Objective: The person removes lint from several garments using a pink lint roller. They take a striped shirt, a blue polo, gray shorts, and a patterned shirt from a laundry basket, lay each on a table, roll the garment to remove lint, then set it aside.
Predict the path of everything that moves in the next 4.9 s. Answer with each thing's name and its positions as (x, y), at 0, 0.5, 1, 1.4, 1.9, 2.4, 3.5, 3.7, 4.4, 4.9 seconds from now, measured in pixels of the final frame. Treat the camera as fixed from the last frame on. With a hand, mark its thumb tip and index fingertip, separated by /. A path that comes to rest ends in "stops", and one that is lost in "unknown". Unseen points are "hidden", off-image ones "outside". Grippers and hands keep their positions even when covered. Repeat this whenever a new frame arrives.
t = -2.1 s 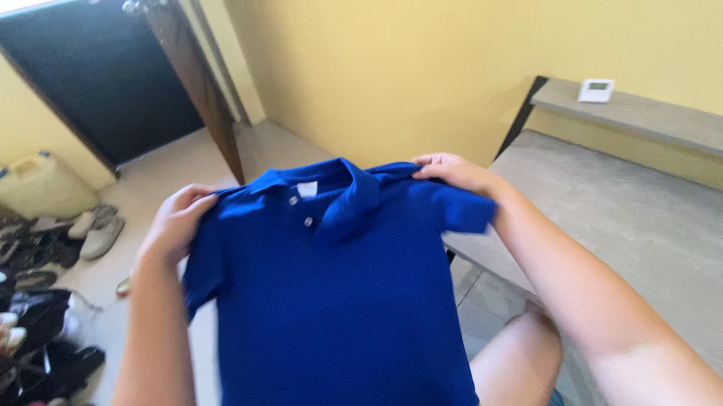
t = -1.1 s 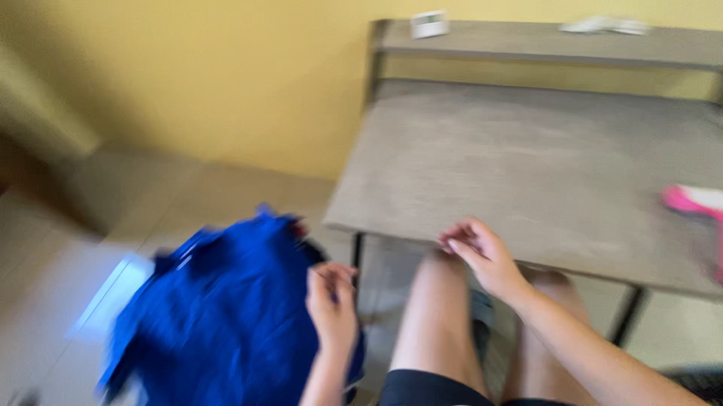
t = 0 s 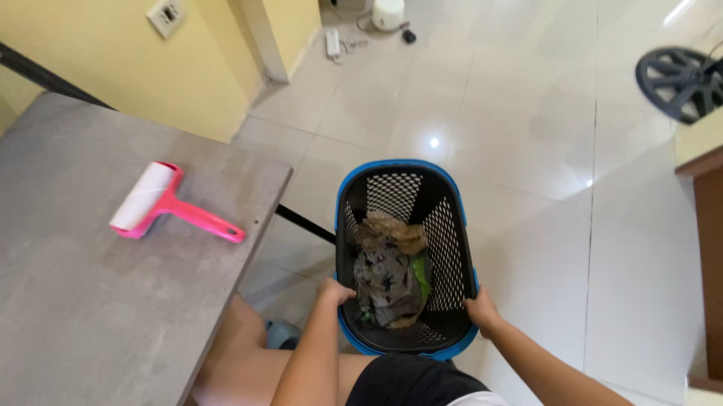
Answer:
black laundry basket with blue rim: (404, 259) (419, 249) (440, 237) (419, 247) (416, 250) (440, 238) (420, 257) (414, 260) (346, 332) (346, 332)
gray shorts: (395, 307) (395, 307) (395, 307) (395, 307) (395, 307) (382, 293) (399, 275) (405, 272) (279, 379) outside
dinosaur print shirt: (384, 274) (384, 274) (399, 246) (386, 248) (429, 295) (436, 269) (455, 282) (462, 284) (420, 267) (25, 202)
teal green garment: hidden hidden hidden hidden (388, 240) (388, 240) (362, 262) (364, 250) (195, 324) outside
left hand: (355, 294)/(339, 292) (360, 285)/(354, 280) (349, 287)/(350, 275) (348, 285)/(345, 278) (350, 288)/(349, 279) (345, 283)/(345, 271) (358, 285)/(352, 274) (355, 291)/(352, 281) (298, 309)/(321, 295) outside
right hand: (462, 299)/(470, 288) (423, 273)/(428, 253) (402, 283)/(379, 245) (400, 238)/(398, 226) (404, 283)/(407, 272) (390, 279)/(374, 275) (416, 236)/(415, 240) (430, 238)/(426, 239) (349, 212)/(334, 214) outside

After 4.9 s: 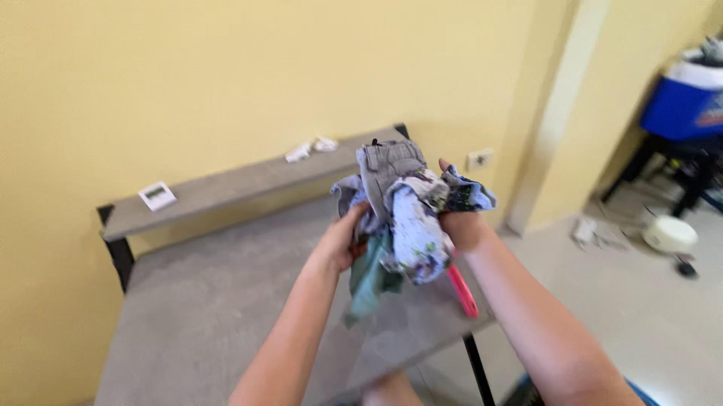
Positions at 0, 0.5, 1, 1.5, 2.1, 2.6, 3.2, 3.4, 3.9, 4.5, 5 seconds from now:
pink lint roller: (461, 291) (461, 291) (461, 291) (461, 291) (461, 291) (461, 291) (461, 291) (461, 291) (442, 267) (321, 301) (367, 356)
gray shorts: (384, 175) (357, 187) (355, 187) (326, 191) (278, 240) (254, 256) (300, 381) (304, 384) (301, 370) stops
dinosaur print shirt: (424, 223) (384, 231) (385, 227) (398, 224) stops
teal green garment: (368, 276) (343, 255) (342, 249) (371, 239) stops
left hand: (364, 205)/(373, 211) (370, 215)/(353, 201) (354, 194)/(353, 199) (304, 128)/(295, 129) (181, 170)/(172, 173) (135, 246)/(126, 248) outside/(204, 401) outside (304, 384)/(279, 346) (277, 318)/(289, 294) (279, 319)/(288, 296)
right hand: (438, 160)/(406, 165) (388, 195)/(391, 203) (397, 178)/(396, 183) (391, 197)/(409, 186) (330, 255)/(335, 232) (349, 196)/(338, 185) (363, 380)/(353, 366) (374, 372)/(365, 357) (439, 301)/(453, 277) (321, 319)/(314, 306) (378, 381)/(369, 363)

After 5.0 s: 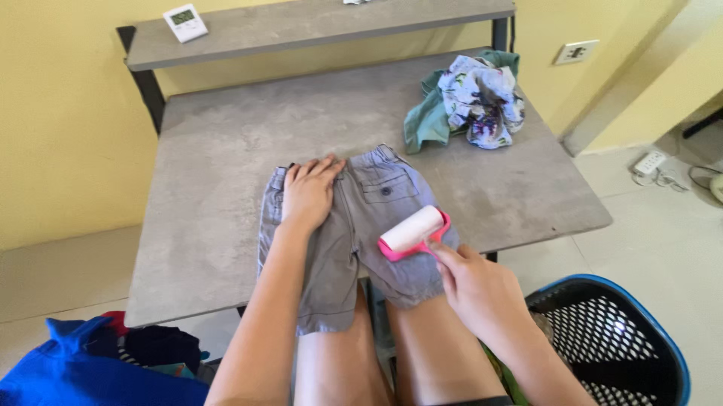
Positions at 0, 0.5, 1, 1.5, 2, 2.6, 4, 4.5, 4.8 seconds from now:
pink lint roller: (418, 239) (472, 202) (350, 194) (361, 242) (384, 253) (361, 241) (364, 66) (510, 89) (437, 217)
gray shorts: (352, 235) (344, 227) (297, 221) (332, 218) (332, 218) (332, 218) (335, 206) (332, 136) (343, 206)
left hand: (330, 183)/(342, 161) (276, 188)/(276, 171) (246, 234)/(218, 239) (277, 246)/(249, 225) (283, 249)/(258, 223) (319, 255)/(303, 223) (240, 144)/(229, 135) (231, 191)/(223, 164) (246, 284)/(265, 273)
right hand: (444, 267)/(435, 248) (508, 238)/(512, 202) (366, 226)/(386, 213) (378, 233)/(398, 231) (398, 244)/(428, 249) (381, 230)/(406, 235) (386, 106)/(388, 93) (479, 153)/(491, 121) (466, 247)/(462, 221)

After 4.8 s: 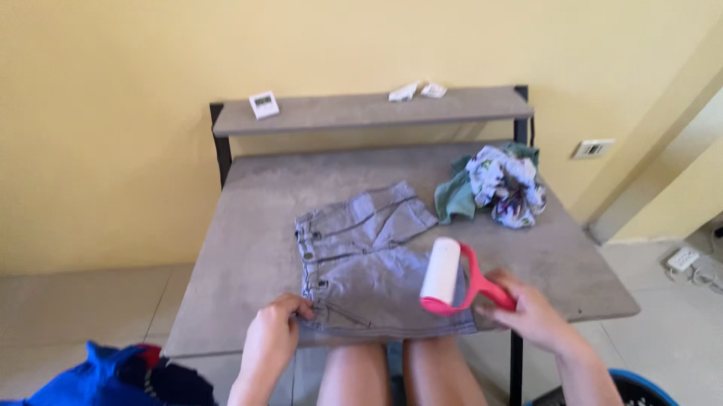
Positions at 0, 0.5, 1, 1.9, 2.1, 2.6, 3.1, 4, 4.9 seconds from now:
pink lint roller: (458, 281) (349, 275) (443, 269) (465, 301) (477, 266) (404, 235) (354, 244) (443, 227) (502, 257)
gray shorts: (378, 262) (376, 267) (376, 267) (376, 267) (376, 267) (379, 280) (379, 293) stops
left hand: (290, 319)/(307, 312) (319, 299)/(317, 274) (322, 297)/(317, 275) (320, 300)/(316, 275) (329, 297)/(331, 263) (366, 296)/(357, 261) (319, 272)/(317, 243) (317, 269)/(314, 243) (326, 275)/(287, 276)
right hand: (483, 311)/(480, 287) (359, 261)/(380, 269) (447, 256)/(481, 266) (478, 287)/(511, 302) (497, 267)/(503, 272) (426, 252)/(436, 243) (365, 227)/(395, 245) (458, 215)/(480, 232) (510, 273)/(524, 279)

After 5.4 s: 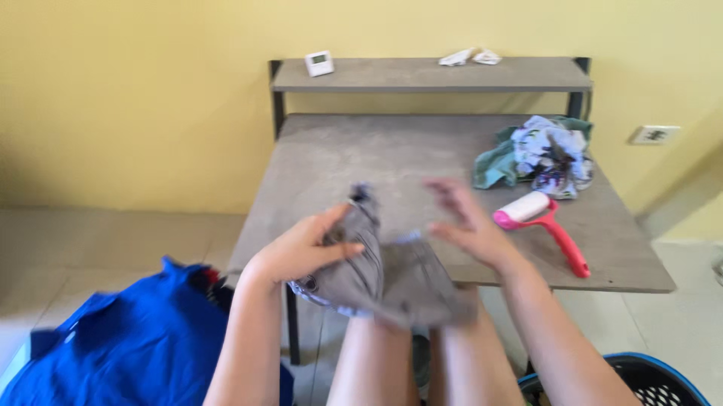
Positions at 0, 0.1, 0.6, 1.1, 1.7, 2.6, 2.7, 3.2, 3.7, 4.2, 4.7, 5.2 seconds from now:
gray shorts: (378, 271) (371, 297) (268, 377) (124, 367) (143, 336) stops
dinosaur print shirt: (551, 156) (551, 156) hidden hidden hidden (533, 141) (535, 143) (533, 81) (436, 170) (427, 127) (407, 147) (416, 133)
teal green garment: (496, 164) (496, 164) (496, 164) (496, 164) (496, 164) (507, 146) (506, 142) (536, 149) stops
left hand: (361, 249)/(357, 207) (345, 286)/(350, 243) outside outside (133, 273)/(121, 265) (495, 174)/(498, 157) (491, 162)/(495, 151) (529, 76)/(524, 16) (436, 45)/(429, 38) (366, 107)/(369, 90) (322, 24)/(319, 11) (300, 144)/(317, 125)
right hand: (432, 232)/(434, 184) (383, 263)/(369, 209) (265, 321)/(248, 303) (138, 281)/(131, 255) (269, 239)/(264, 225) (536, 159)/(536, 139) (549, 139)/(550, 127) (583, 58)/(599, 30) (466, 81)/(463, 38) outside (538, 25)/(535, 17) (541, 138)/(531, 125)

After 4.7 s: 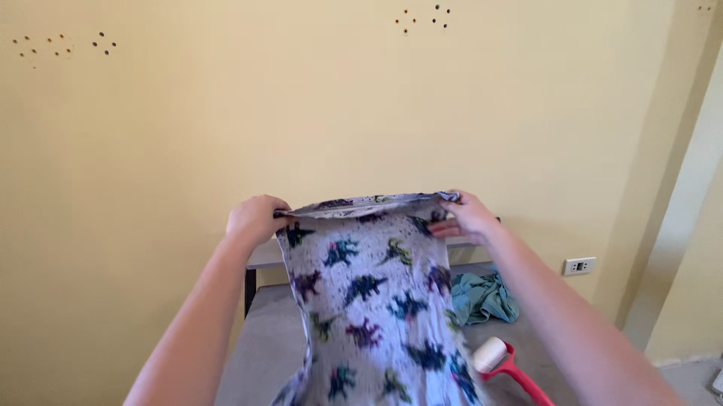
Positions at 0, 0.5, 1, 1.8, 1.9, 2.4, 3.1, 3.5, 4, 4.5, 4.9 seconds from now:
pink lint roller: (503, 364) (503, 364) (503, 364) outside outside outside (360, 371) (395, 370) (472, 314) (457, 381) (383, 393)
dinosaur print shirt: (371, 299) (376, 287) (394, 372) (389, 355) (389, 355) (389, 355) (389, 355) (389, 355) (389, 355) (391, 375) (395, 380)
left hand: (290, 221)/(287, 213) (274, 314)/(289, 295) outside outside/(317, 400) outside/(314, 402) outside/(313, 396) (318, 393)/(321, 362) (317, 394)/(319, 363) (324, 388)/(322, 358) outside/(342, 396) (326, 404)/(325, 376)
right hand: (443, 202)/(441, 197) (471, 281)/(460, 271) (521, 394)/(515, 383) (359, 398)/(374, 395) (346, 401)/(363, 399) (457, 394)/(473, 392) (365, 354)/(379, 351) (398, 352)/(415, 354) (475, 337)/(479, 316) (463, 386)/(477, 380) (386, 366)/(404, 373)

